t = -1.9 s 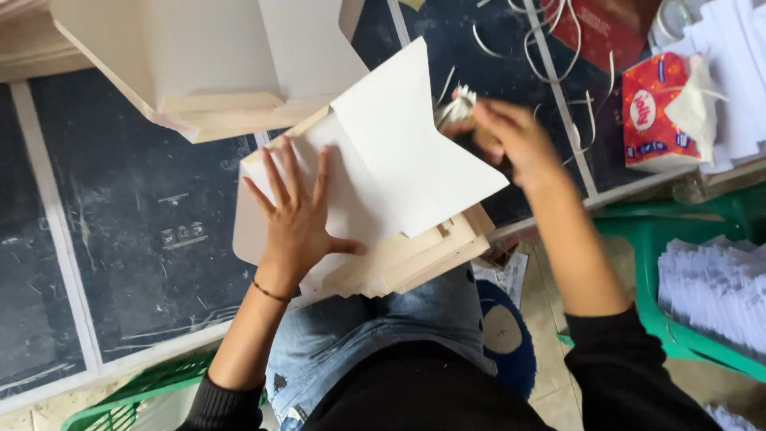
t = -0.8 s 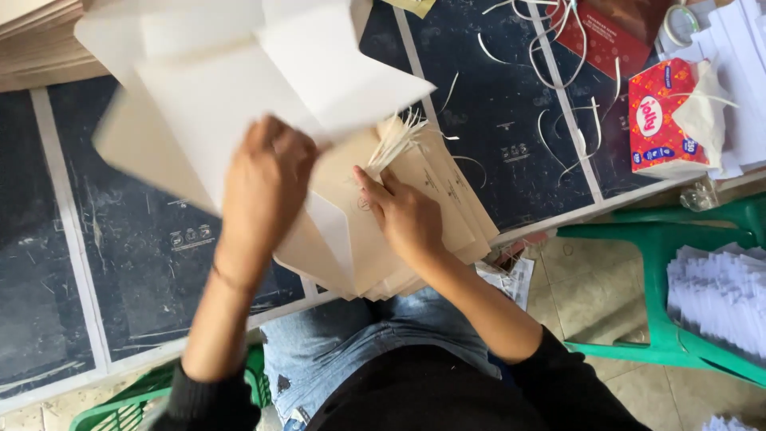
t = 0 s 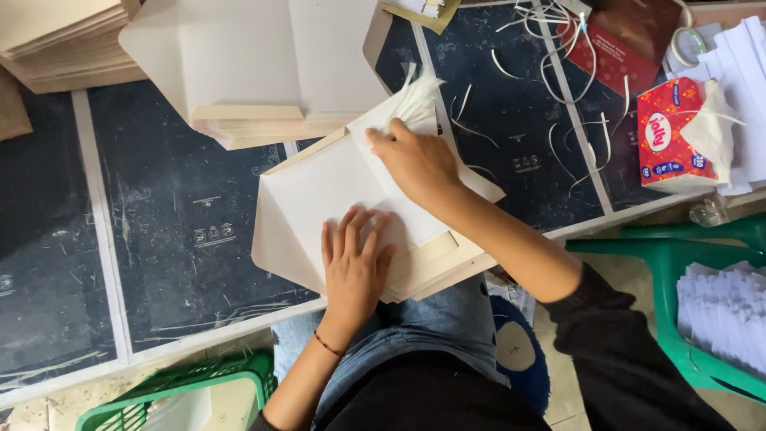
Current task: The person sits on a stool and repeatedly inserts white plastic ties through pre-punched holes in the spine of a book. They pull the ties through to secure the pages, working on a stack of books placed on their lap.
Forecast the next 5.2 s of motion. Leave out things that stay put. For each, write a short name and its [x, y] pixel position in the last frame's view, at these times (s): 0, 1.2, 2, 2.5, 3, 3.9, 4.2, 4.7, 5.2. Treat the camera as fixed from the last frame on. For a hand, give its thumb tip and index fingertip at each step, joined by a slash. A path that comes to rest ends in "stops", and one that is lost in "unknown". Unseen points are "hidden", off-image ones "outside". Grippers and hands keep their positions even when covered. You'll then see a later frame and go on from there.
bundle of white strips with small tool: [410, 105] [600, 75] [407, 142] [401, 158] [569, 61] [488, 139] [471, 211] [618, 67] [418, 147]
beige envelope with white inside: [365, 192] [378, 192] [366, 205] [367, 225] hidden hidden hidden hidden hidden
beige envelope with white inside: [254, 54] [254, 54] [254, 54] [282, 72] [386, 190] [371, 178] [378, 189] [385, 189] [372, 204]
left hand: [390, 248]/[388, 216] [370, 264]/[384, 220] [380, 238]/[383, 189] [307, 159]/[304, 146] [392, 263]/[386, 231] [392, 240]/[390, 208] [393, 249]/[393, 212] [385, 268]/[355, 166] [398, 262]/[371, 179]
right hand: [377, 151]/[369, 137] [563, 107]/[563, 74] [382, 196]/[368, 172] [383, 203]/[373, 184] [516, 100]/[507, 70] [435, 180]/[462, 207] [450, 260]/[438, 242] [563, 93]/[564, 59] [426, 151]/[403, 146]

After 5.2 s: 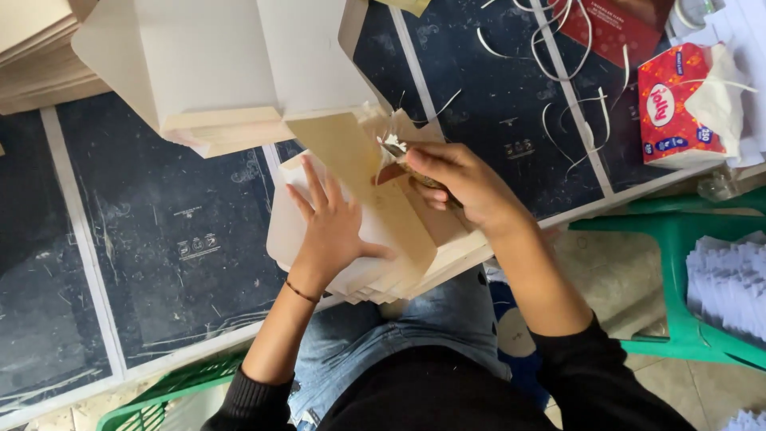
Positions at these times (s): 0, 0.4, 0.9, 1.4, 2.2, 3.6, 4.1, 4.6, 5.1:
bundle of white strips with small tool: [395, 148] [397, 126] [386, 142] [449, 98] [447, 53] [482, 171] [468, 121] [400, 134] [399, 139]
beige envelope with white inside: [227, 50] [227, 50] [233, 64] [359, 182] [353, 191] [371, 169] [375, 187] [361, 208] [357, 210]
beige envelope with white inside: hidden hidden hidden [225, 61] [225, 61] [225, 61] [225, 61] [225, 61] [238, 107]
left hand: [391, 263]/[357, 178] [384, 249]/[358, 174] [257, 136]/[244, 97] [385, 258]/[379, 263] [390, 252]/[387, 211] [361, 253]/[394, 216] [380, 257]/[337, 161] [343, 244]/[348, 209] [294, 162]/[297, 161]
right hand: [402, 153]/[380, 148] [367, 185]/[349, 159] [365, 196]/[351, 166] [437, 146]/[425, 114] [411, 105]/[390, 82] [473, 222]/[442, 187] [489, 123]/[447, 109] [370, 189]/[357, 166] [375, 195]/[363, 171]

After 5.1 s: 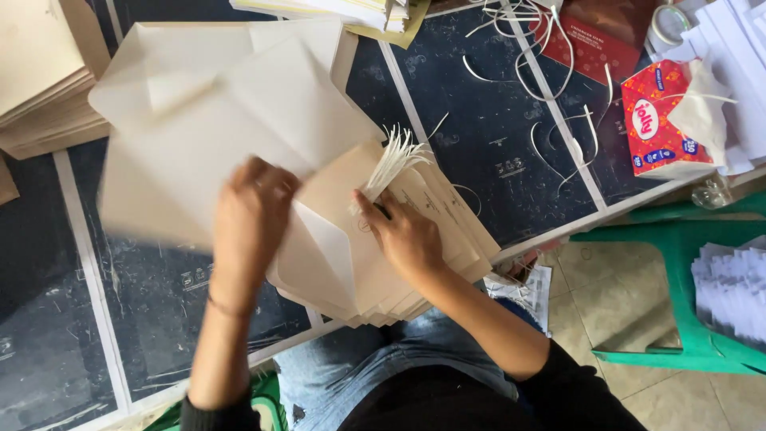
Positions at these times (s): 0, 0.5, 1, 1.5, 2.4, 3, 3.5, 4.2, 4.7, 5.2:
bundle of white strips with small tool: [391, 164] [522, 106] [411, 96] [449, 234] [435, 119] [432, 112] [495, 104] [422, 143] [379, 171] [379, 173]
beige envelope with white inside: [233, 144] [357, 207] [344, 214] [343, 208] [354, 213] [365, 212] [362, 202] [368, 207] [344, 229] [340, 231]
beige envelope with white inside: [191, 50] [191, 50] [191, 50] [191, 50] [191, 50] [191, 50] [191, 50] [191, 50] [191, 50] [230, 98]
left hand: [291, 189]/[293, 188] [376, 285]/[376, 285] [380, 270]/[377, 240] [380, 268]/[380, 240] [376, 273]/[401, 213] [376, 275]/[399, 205] [350, 266]/[359, 186] [391, 282]/[360, 178] [319, 229]/[309, 186] [279, 153]/[273, 152]
right hand: [370, 218]/[357, 195] [494, 122]/[490, 87] [361, 135]/[368, 127] [429, 284]/[414, 267] [403, 148]/[396, 140] [399, 141]/[388, 135] [487, 129]/[477, 120] [421, 167]/[410, 162] [353, 219]/[339, 199] [355, 222]/[341, 197]

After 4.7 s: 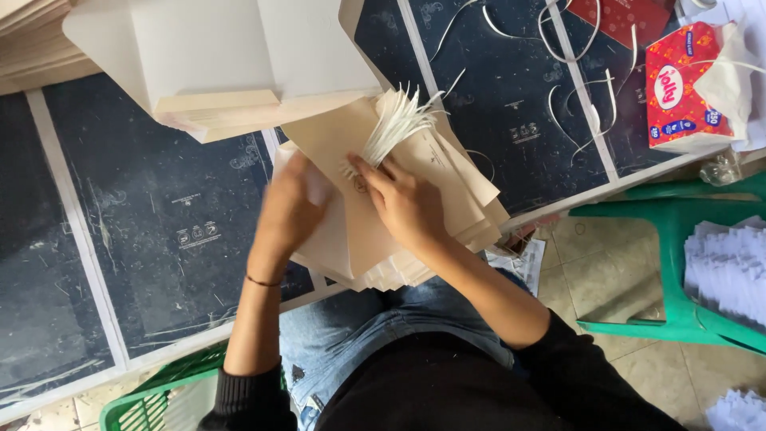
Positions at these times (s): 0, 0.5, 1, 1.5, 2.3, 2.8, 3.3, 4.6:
bundle of white strips with small tool: [393, 129] [392, 132] [583, 42] [436, 64] [482, 193] [578, 46] [425, 105] [463, 40]
beige envelope with white inside: [221, 42] [237, 38] [381, 156] [369, 167] [375, 161] [384, 157] [370, 178] hidden
beige envelope with white inside: hidden [232, 33] [232, 33] [232, 33] [232, 33] [232, 33] [232, 33] [358, 167]
left hand: [325, 192]/[315, 145] [285, 105]/[278, 103] [397, 235]/[392, 233] [401, 229]/[401, 189] [400, 230]/[402, 192] [385, 245]/[356, 131] [378, 224]/[373, 161] [385, 228]/[400, 189]
right hand: [363, 181]/[349, 160] [364, 185]/[350, 158] [528, 70]/[525, 29] [392, 101]/[386, 104] [453, 247]/[438, 224] [548, 84]/[534, 63] [387, 158]/[374, 127] [415, 101]/[398, 81]

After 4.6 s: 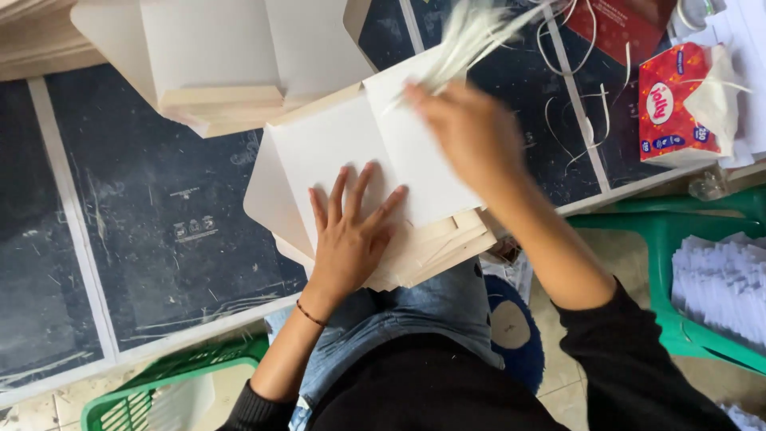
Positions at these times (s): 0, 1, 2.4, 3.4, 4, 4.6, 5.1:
bundle of white strips with small tool: [469, 46] [468, 188] [423, 111] [416, 116] [414, 115] [472, 83] [424, 76]
beige envelope with white inside: [365, 162] [365, 152] [366, 172] [358, 175] [354, 190] hidden hidden
beige envelope with white inside: [227, 38] [227, 38] [227, 38] [227, 38] [259, 56] [383, 160] [367, 174]
left hand: [385, 226]/[402, 188] [392, 228]/[403, 189] [384, 225]/[401, 205] [386, 238]/[376, 234] [266, 99]/[245, 68] [382, 242]/[381, 253] [388, 237]/[394, 205]
right hand: [420, 103]/[404, 83] [442, 241]/[428, 221] [388, 156]/[378, 128] [382, 164]/[373, 139] [382, 170]/[372, 140] [473, 129]/[468, 109] [376, 121]/[386, 119]

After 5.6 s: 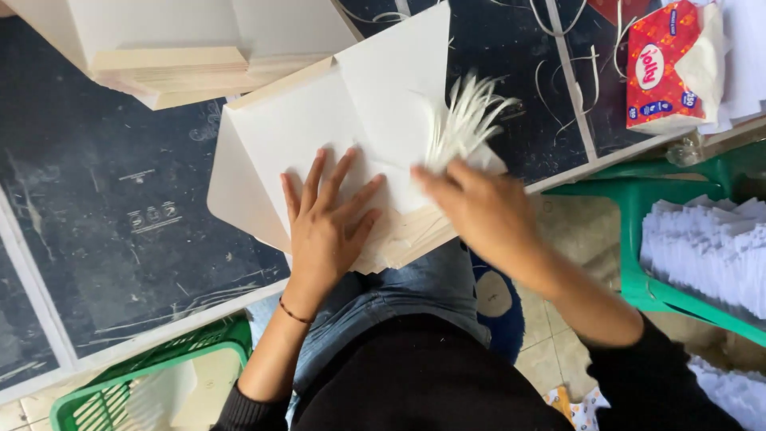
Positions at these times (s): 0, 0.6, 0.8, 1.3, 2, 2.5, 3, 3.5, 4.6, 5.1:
bundle of white strips with small tool: [461, 126] [455, 172] [455, 165] [475, 162] [583, 58] [467, 58] [395, 76] hidden [425, 9] [450, 143]
beige envelope with white inside: [341, 132] [340, 131] [339, 132] [341, 133] [354, 129] [365, 130] [342, 163] [365, 208] hidden hidden
beige envelope with white inside: [180, 22] [180, 22] [180, 22] [180, 22] [180, 22] [180, 22] [180, 22] [306, 56] [329, 124] [330, 125]
left hand: [378, 211]/[382, 179] [377, 211]/[383, 181] [375, 209]/[380, 179] [379, 208]/[381, 179] [334, 227]/[381, 174] [383, 227]/[343, 99] [284, 125]/[286, 118] [309, 161]/[300, 158] [364, 202]/[372, 166] [359, 210]/[374, 165]
right hand: [431, 191]/[411, 177] [429, 227]/[413, 206] [427, 226]/[409, 203] [443, 217]/[429, 198] [572, 91]/[557, 48] [487, 59]/[464, 96] [357, 141]/[347, 111] [363, 150]/[359, 136] [398, 72]/[378, 54] [421, 209]/[408, 188]

